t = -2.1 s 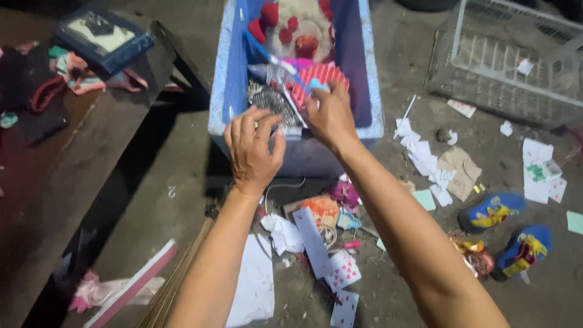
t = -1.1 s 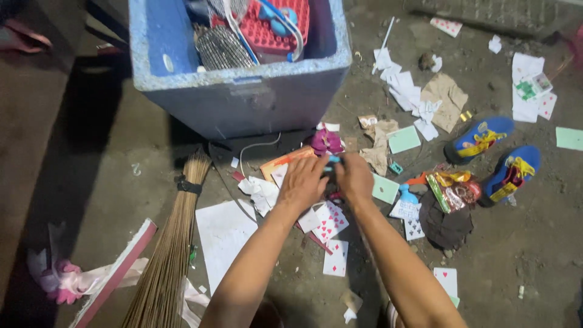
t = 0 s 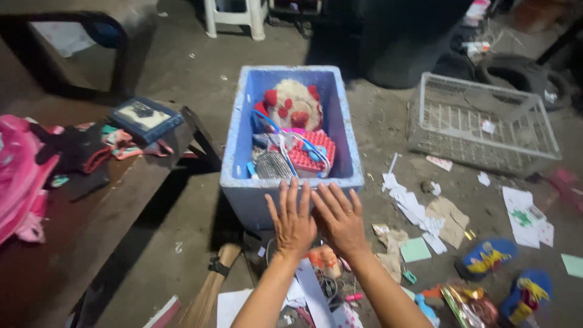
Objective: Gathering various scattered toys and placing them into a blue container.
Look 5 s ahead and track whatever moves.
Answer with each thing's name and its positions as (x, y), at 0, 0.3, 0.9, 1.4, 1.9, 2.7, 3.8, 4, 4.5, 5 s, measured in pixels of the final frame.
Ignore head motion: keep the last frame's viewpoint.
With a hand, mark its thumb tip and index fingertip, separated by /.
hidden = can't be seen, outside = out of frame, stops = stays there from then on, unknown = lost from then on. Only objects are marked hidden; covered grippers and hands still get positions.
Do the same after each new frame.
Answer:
small pink toy: hidden hidden (340, 268) (336, 174) (316, 115) (316, 115) (316, 115) (316, 115) (316, 115) hidden
blue bottle-shaped toy: (425, 308) (425, 308) (425, 308) (425, 308) (425, 308) (425, 308) (416, 234) (365, 173) (255, 167) (255, 167)
left hand: (311, 211)/(306, 185) (330, 250)/(336, 224) (336, 279)/(342, 263) (366, 201)/(377, 178) (344, 167)/(355, 138) (446, 272)/(460, 254) (424, 261)/(424, 228) (369, 191)/(376, 170) (334, 190)/(340, 170) (426, 261)/(438, 250)
right hand: (318, 213)/(313, 191) (365, 247)/(362, 227) (350, 270)/(352, 261) (381, 184)/(381, 179) (385, 167)/(384, 155) (504, 281)/(501, 275) (423, 236)/(426, 229) (375, 176)/(378, 167) (367, 172)/(366, 175) (465, 265)/(462, 256)

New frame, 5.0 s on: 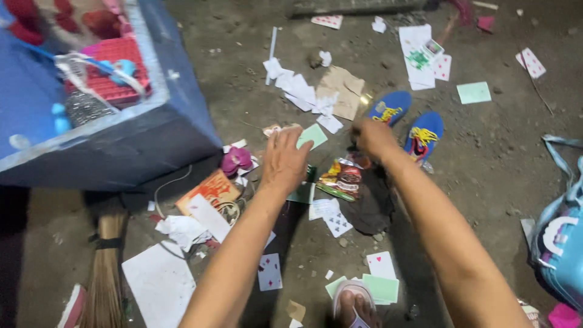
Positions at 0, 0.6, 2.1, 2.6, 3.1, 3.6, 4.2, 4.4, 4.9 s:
orange comb: hidden (345, 154) outside stops
coiled white cable: (230, 212) (230, 212) hidden hidden hidden (194, 187) (180, 205) (141, 193) (103, 167)
left hand: (302, 156)/(311, 140) (326, 166)/(332, 142) (47, 213)/(12, 191) (196, 210)/(195, 184) (191, 213)/(200, 211) (167, 210)/(167, 196) (155, 203)/(162, 204) (131, 207)/(116, 193) (119, 187)/(123, 170)
right hand: (356, 139)/(353, 129) (360, 149)/(360, 142) (66, 218)/(67, 205) (211, 201)/(210, 195) (222, 203)/(220, 196) (192, 167)/(194, 160) (176, 201)/(176, 190) (139, 184)/(154, 179) (91, 196)/(91, 182)

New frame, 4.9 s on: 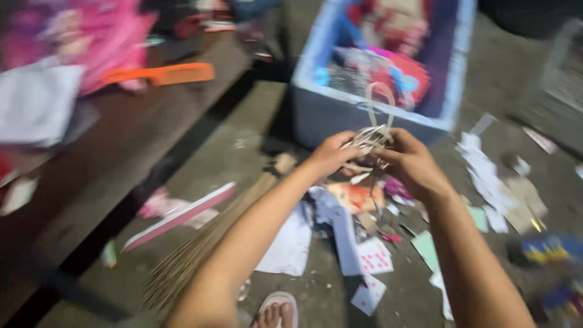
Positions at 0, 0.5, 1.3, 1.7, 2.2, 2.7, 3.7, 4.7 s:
coiled white cable: (373, 132) (88, 9) hidden hidden hidden hidden hidden (114, 74)
pink rosette with pale ribbon: (159, 204) (159, 204) (159, 204) (158, 205) (156, 206) (235, 179) (266, 178) (305, 112)
left hand: (359, 150)/(363, 140) (70, 7)/(53, 3) (179, 176)/(184, 163) (182, 210)/(179, 204) (185, 214)/(174, 215) (238, 179)/(237, 175) (262, 131)/(265, 127) (266, 140)/(267, 129)
right hand: (374, 147)/(371, 138) (138, 28)/(133, 0) (239, 181)/(234, 174) (239, 194)/(230, 186) (235, 194)/(231, 186) (239, 189)/(237, 172) (289, 157)/(282, 144) (332, 119)/(327, 107)

